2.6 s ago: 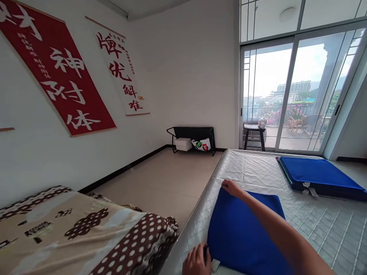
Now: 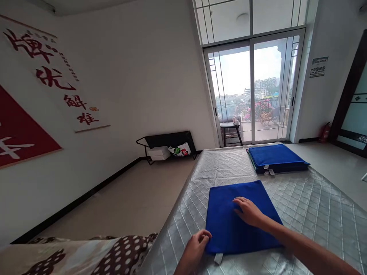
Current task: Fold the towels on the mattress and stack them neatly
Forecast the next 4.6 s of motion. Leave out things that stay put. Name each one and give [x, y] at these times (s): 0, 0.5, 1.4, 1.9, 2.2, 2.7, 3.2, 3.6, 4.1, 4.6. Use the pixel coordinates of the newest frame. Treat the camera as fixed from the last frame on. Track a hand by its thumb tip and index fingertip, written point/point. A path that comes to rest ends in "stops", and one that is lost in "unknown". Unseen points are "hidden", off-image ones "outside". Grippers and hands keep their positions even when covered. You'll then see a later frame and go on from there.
left hand: [211, 234]/[212, 239] [209, 227]/[210, 224] [247, 199]/[248, 193] [225, 192]/[219, 185] [219, 192]/[212, 186] [219, 193]/[214, 186] [210, 190]/[213, 187] [214, 191]/[215, 188] [214, 193]/[215, 187] [244, 194]/[244, 188]

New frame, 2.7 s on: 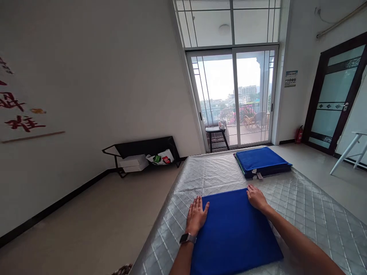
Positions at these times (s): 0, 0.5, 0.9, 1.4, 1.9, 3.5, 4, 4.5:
left hand: [207, 204]/[201, 197] [197, 202]/[200, 198] [201, 203]/[203, 198] [201, 205]/[202, 198] [234, 201]/[234, 195] [211, 201]/[205, 194] [249, 199]/[246, 191] [210, 213]/[202, 204]
right hand: [247, 191]/[246, 186] [250, 186]/[245, 183] [252, 184]/[246, 183] [243, 192]/[244, 185] [243, 193]/[244, 184] [244, 195]/[246, 186] [246, 198]/[245, 187] [245, 195]/[246, 187]

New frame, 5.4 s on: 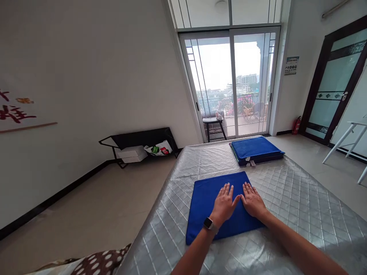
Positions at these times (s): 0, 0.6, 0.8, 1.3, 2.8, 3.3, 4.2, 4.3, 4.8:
left hand: [236, 195]/[231, 185] [205, 219]/[198, 204] [205, 221]/[198, 206] [225, 217]/[220, 202] [241, 199]/[238, 190] [204, 194]/[198, 187] [204, 193]/[195, 187] [203, 194]/[196, 188] [238, 187]/[236, 179]
right hand: [241, 195]/[242, 184] [241, 194]/[242, 183] [242, 197]/[242, 186] [246, 211]/[247, 197] [237, 189]/[239, 180] [238, 190]/[241, 180] [237, 178]/[239, 171] stops

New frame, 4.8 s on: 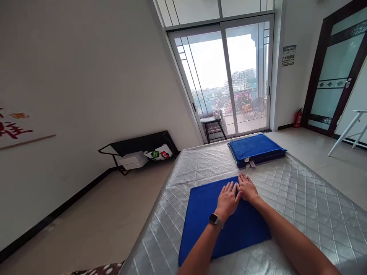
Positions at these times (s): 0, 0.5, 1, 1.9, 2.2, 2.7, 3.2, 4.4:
left hand: [238, 192]/[235, 182] [202, 194]/[198, 188] [202, 195]/[195, 189] [225, 191]/[218, 182] [238, 196]/[234, 186] [205, 203]/[198, 194] [206, 204]/[202, 194] [201, 232]/[196, 215]
right hand: [237, 183]/[238, 174] [236, 182]/[238, 174] [236, 182]/[238, 174] [237, 190]/[240, 180] [238, 190]/[239, 180] [238, 189]/[240, 179] [241, 200]/[243, 188] [241, 200]/[242, 188]

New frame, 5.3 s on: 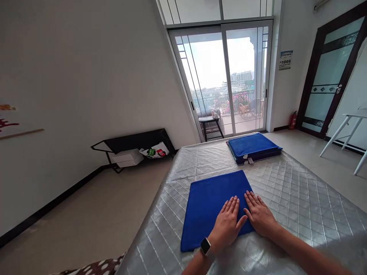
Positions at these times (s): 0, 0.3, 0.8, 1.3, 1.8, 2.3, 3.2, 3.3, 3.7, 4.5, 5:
left hand: [243, 216]/[238, 200] [227, 225]/[225, 204] [206, 229]/[201, 209] [210, 224]/[202, 209] [243, 213]/[241, 196] [205, 214]/[199, 202] [196, 214]/[193, 204] [201, 209]/[197, 200] [237, 191]/[233, 183] [200, 195]/[192, 188] [199, 196]/[192, 189]
right hand: [243, 208]/[242, 194] [242, 208]/[242, 194] [244, 208]/[243, 195] [243, 219]/[244, 201] [243, 220]/[243, 202] [244, 219]/[244, 202] [236, 187]/[239, 178] [236, 188]/[239, 178] [237, 188]/[239, 179] [235, 183]/[237, 173] [233, 178]/[236, 170]

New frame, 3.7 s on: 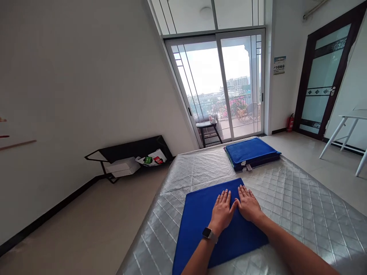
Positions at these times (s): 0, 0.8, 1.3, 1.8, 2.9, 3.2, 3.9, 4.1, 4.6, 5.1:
left hand: [236, 201]/[232, 192] [197, 207]/[188, 200] [196, 208]/[189, 200] [197, 203]/[192, 195] [197, 203]/[190, 196] [196, 202]/[188, 196] [201, 202]/[196, 195] [227, 198]/[224, 190] [199, 195]/[194, 190] [198, 196]/[191, 191]
right hand: [236, 197]/[238, 187] [234, 192]/[235, 181] [232, 187]/[235, 178] [233, 187]/[235, 178] [233, 186]/[235, 178] [233, 186]/[235, 177] [234, 192]/[237, 182] [234, 192]/[236, 183] [234, 193]/[236, 182] [233, 188]/[236, 179]

